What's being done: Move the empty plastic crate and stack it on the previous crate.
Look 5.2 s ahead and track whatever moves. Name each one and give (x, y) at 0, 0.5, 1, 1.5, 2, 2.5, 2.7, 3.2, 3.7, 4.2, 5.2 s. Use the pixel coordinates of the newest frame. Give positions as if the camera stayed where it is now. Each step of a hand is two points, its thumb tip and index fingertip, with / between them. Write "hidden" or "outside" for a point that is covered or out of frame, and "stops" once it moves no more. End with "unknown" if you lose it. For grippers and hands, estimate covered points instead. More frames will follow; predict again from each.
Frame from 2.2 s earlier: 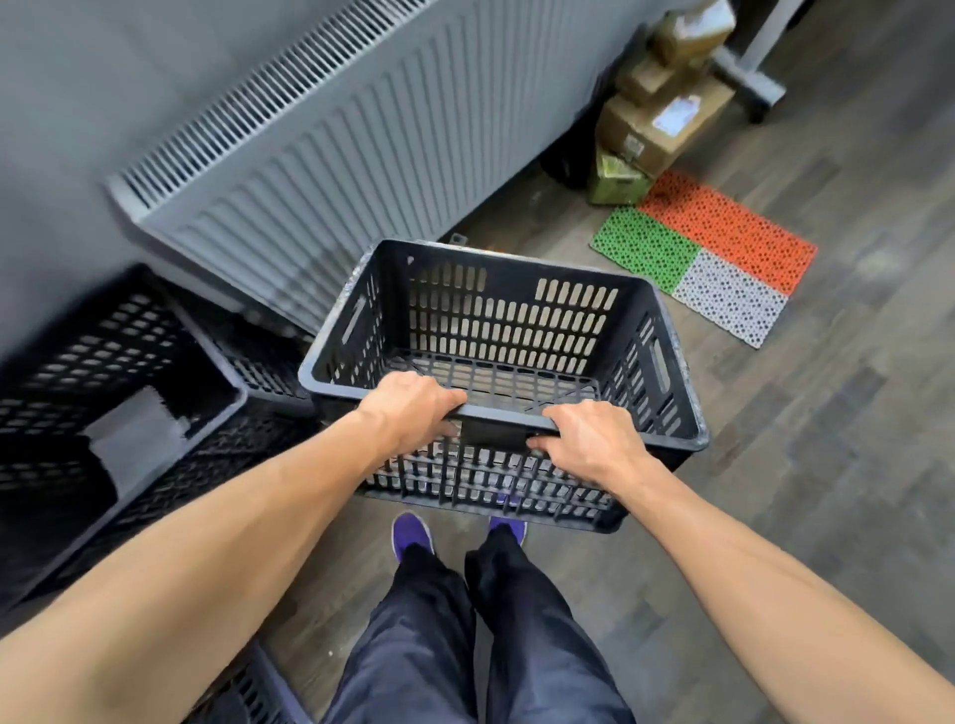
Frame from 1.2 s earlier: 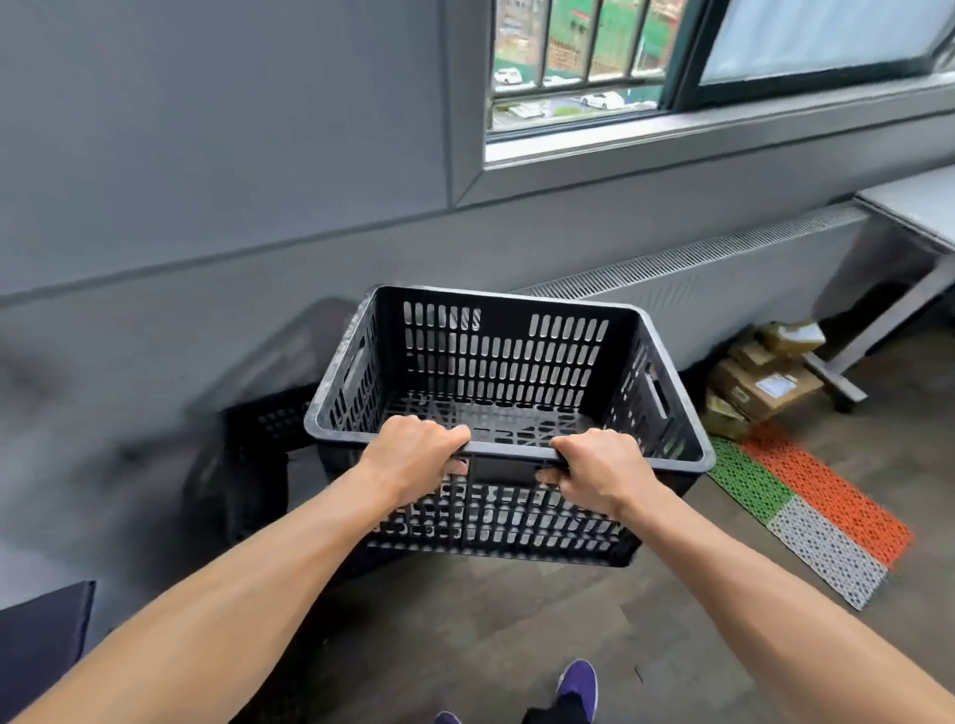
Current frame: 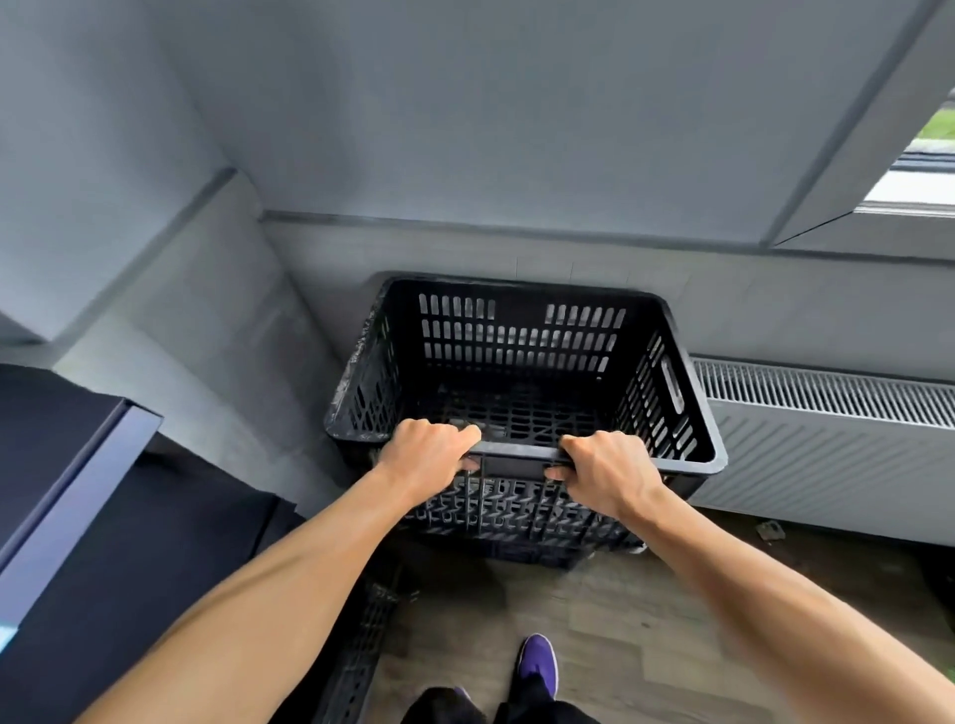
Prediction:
black plastic crate with rounded rim: (519, 415) (502, 385) (499, 391) (501, 394) (502, 402) (508, 394) (504, 394) (502, 401) (503, 403) (496, 402) (482, 399)
left hand: (481, 455)/(467, 427) (458, 438)/(453, 416) (463, 464)/(453, 447) (458, 464)/(439, 456) (456, 470)/(434, 459) (469, 467)/(440, 456) (461, 468)/(433, 457) (456, 470)/(435, 455) (458, 474)/(436, 470) (388, 467)/(399, 440) (409, 467)/(394, 461)
right hand: (548, 461)/(573, 452) (522, 443)/(544, 437) (519, 474)/(549, 469) (533, 481)/(553, 475) (585, 494)/(588, 485) (611, 476)/(609, 472) (607, 481)/(606, 483) (604, 487)/(602, 490) (507, 488)/(519, 471) (454, 475)/(480, 472) (427, 471)/(443, 468)

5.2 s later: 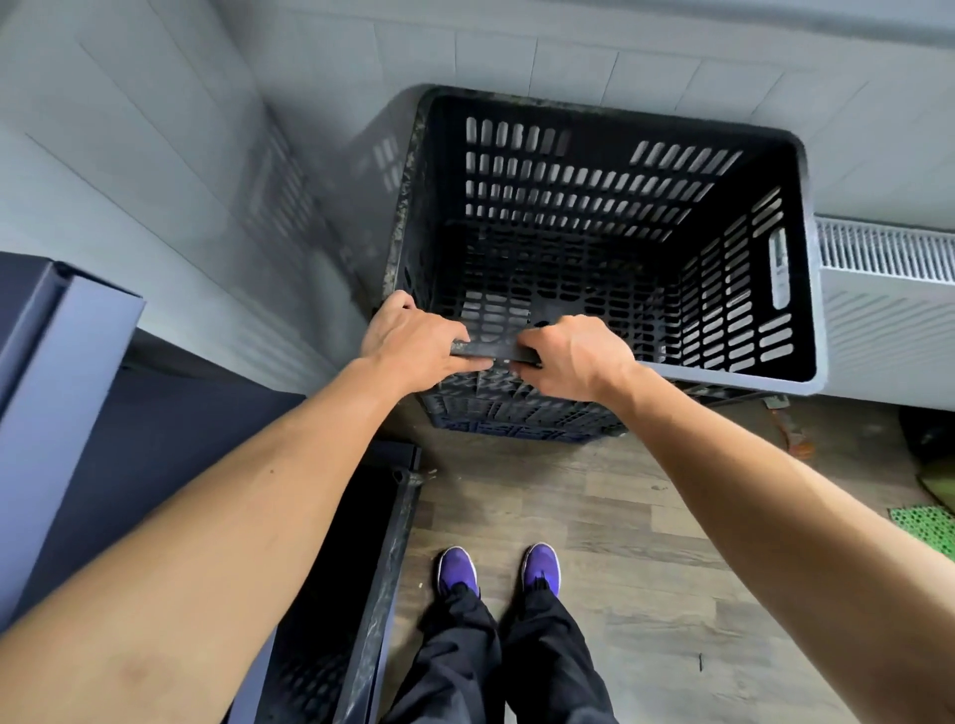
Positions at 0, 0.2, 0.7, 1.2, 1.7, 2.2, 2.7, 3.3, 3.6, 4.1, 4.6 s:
black plastic crate with rounded rim: (589, 266) (589, 263) (589, 259) (592, 260) (597, 272) (605, 276) (613, 277) (581, 270) (569, 269) (572, 260) (576, 266)
left hand: (495, 358)/(460, 350) (503, 363)/(473, 341) (575, 365)/(536, 346) (569, 367)/(527, 352) (582, 383)/(568, 337) (578, 432)/(557, 369) (635, 406)/(612, 354) (782, 389)/(754, 362) (832, 368)/(777, 361) (817, 351)/(786, 282) (818, 333)/(789, 294)
right hand: (514, 362)/(529, 358) (551, 372)/(580, 367) (626, 373)/(665, 373) (623, 377)/(660, 374) (646, 387)/(658, 367) (660, 411)/(655, 349) (742, 395)/(737, 359) (804, 353)/(820, 272) (800, 325)/(831, 252) (800, 253)/(833, 183) (799, 256)/(833, 187)

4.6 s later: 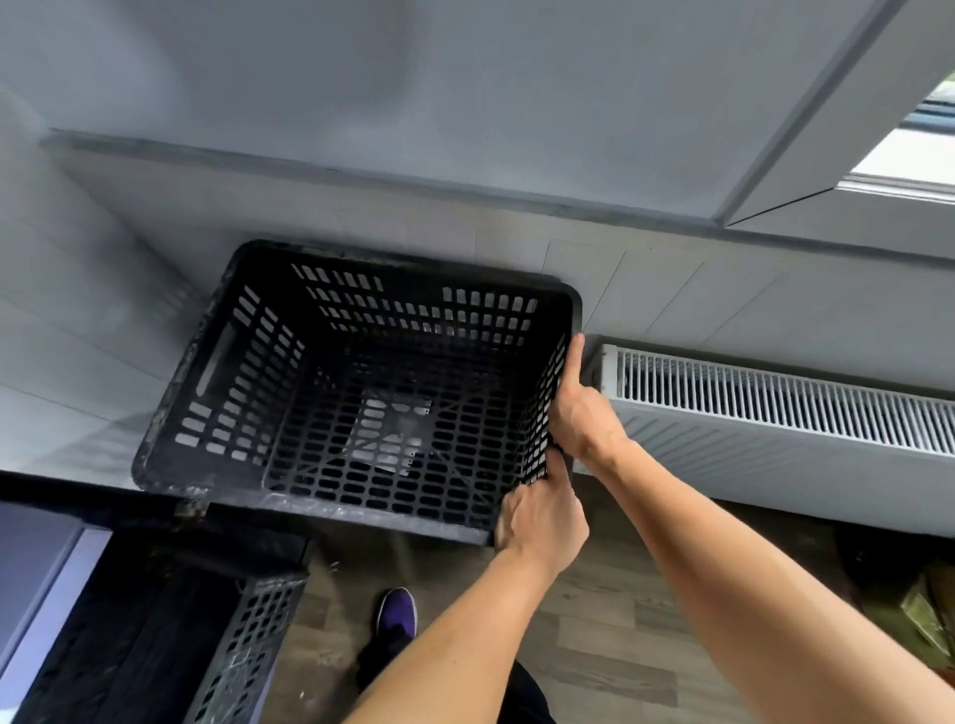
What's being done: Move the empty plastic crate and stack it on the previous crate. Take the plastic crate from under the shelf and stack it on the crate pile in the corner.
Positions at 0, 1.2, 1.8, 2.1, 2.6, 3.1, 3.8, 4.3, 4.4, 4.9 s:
black plastic crate with rounded rim: (373, 400) (398, 424) (398, 424) (398, 424) (398, 424) (398, 424) (396, 395) (397, 388) (408, 383) (392, 411)
left hand: (563, 491)/(546, 446) (386, 543)/(374, 493) outside/(153, 691) outside outside (105, 620)/(94, 549) (131, 530)/(165, 477) (161, 523)/(150, 465) (179, 541)/(149, 472) (156, 608)/(117, 546)
right hand: (568, 406)/(593, 345) (424, 485)/(432, 458) (223, 667)/(252, 623) outside outside/(179, 718) (224, 559)/(192, 523) (257, 510)/(237, 488) (265, 515)/(237, 495) (259, 519)/(238, 487) (175, 583)/(157, 543)

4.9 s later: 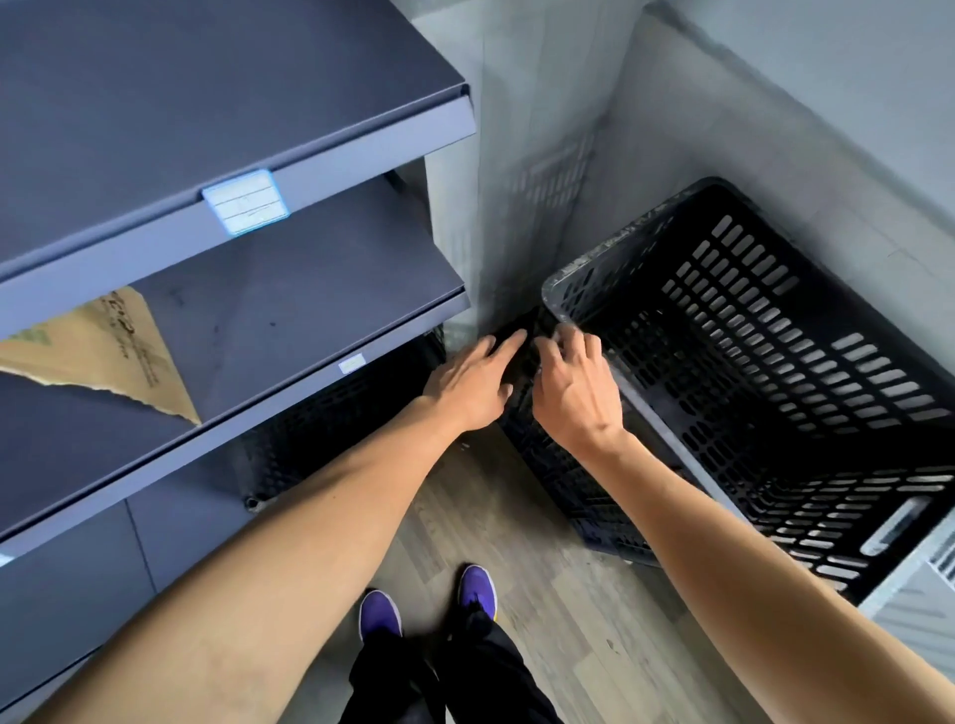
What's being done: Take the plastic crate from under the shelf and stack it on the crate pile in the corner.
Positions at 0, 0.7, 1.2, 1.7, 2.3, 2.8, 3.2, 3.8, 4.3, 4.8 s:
black plastic crate with round emblem: (336, 425) (336, 425) (334, 418) (336, 415) (339, 458) (363, 525) (410, 609) outside outside hidden
left hand: (508, 383)/(520, 324) (366, 507)/(363, 466) (341, 478)/(334, 456) (340, 478)/(337, 463) (316, 510)/(318, 484) (334, 564)/(344, 547) (370, 606)/(370, 596) outside outside unknown
right hand: (545, 380)/(546, 344) (427, 504)/(421, 478) (405, 458)/(404, 441) (398, 453)/(390, 438) (388, 484)/(396, 471) (417, 568)/(433, 563) (456, 656)/(480, 657) outside outside unknown

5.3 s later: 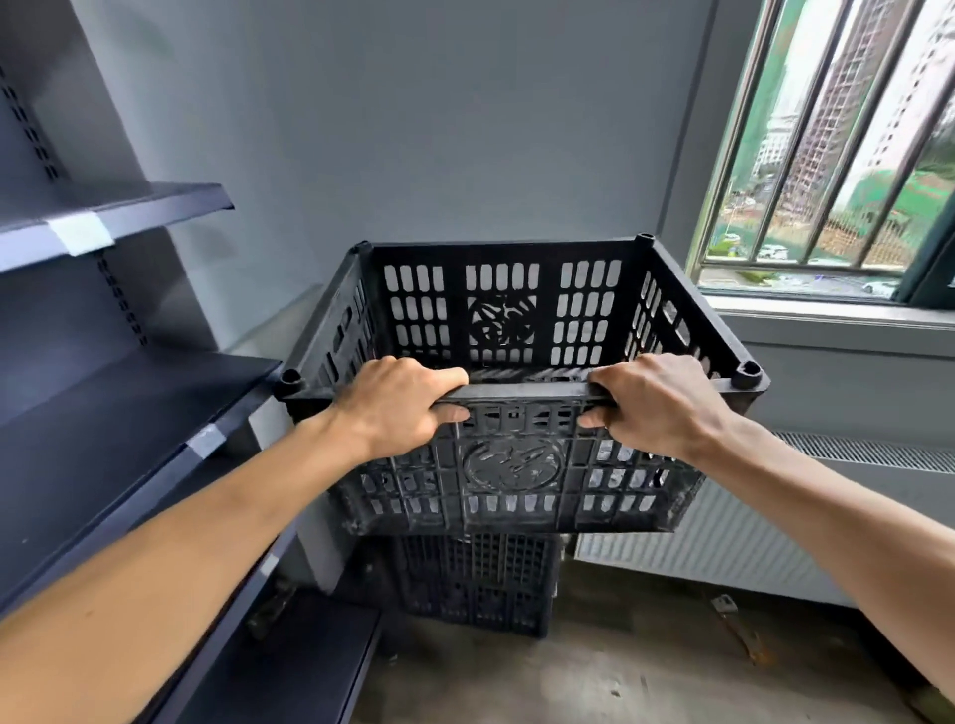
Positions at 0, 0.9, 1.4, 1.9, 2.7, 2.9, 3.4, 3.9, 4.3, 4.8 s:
black plastic crate with round emblem: (515, 388) (463, 335) (482, 335) (479, 332) (462, 341) stops
left hand: (474, 406)/(470, 368) (431, 349)/(424, 332) (454, 347)/(445, 338) (452, 341)/(450, 334) (434, 349)/(434, 338) (437, 345)/(435, 333) (449, 342)/(438, 335) (446, 343)/(443, 331) (440, 343)/(433, 334) (438, 345)/(432, 337)
right hand: (578, 403)/(606, 400) (509, 353)/(525, 351) (514, 351)/(530, 350) (509, 348)/(528, 348) (492, 360)/(513, 355) (495, 356)/(514, 352) (508, 351)/(524, 344) (503, 351)/(521, 345) (498, 350)/(516, 343) (494, 352)/(512, 344)

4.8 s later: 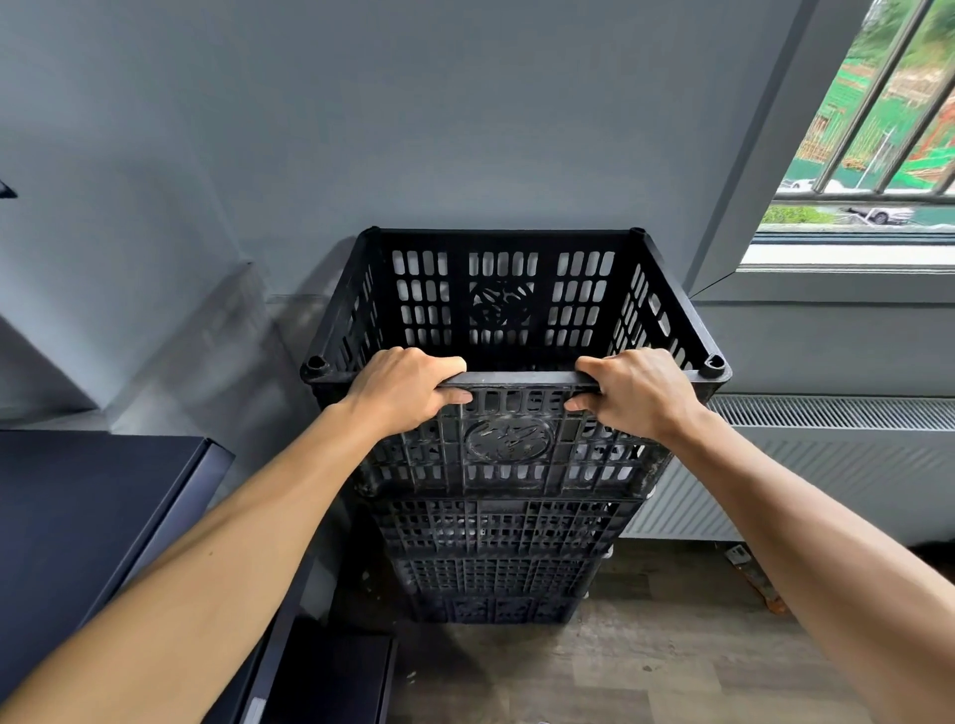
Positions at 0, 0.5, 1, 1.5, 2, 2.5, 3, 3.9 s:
left hand: (472, 388)/(454, 371) (478, 383)/(460, 363) (475, 388)/(455, 370) (481, 389)/(452, 379) (481, 391)/(454, 378) (480, 392)/(446, 382) (477, 391)/(440, 390) (464, 388)/(469, 360)
right hand: (563, 394)/(585, 374) (567, 391)/(591, 375) (567, 395)/(586, 375) (557, 398)/(593, 380) (558, 397)/(590, 389) (557, 397)/(592, 389) (554, 403)/(596, 392) (572, 409)/(573, 350)

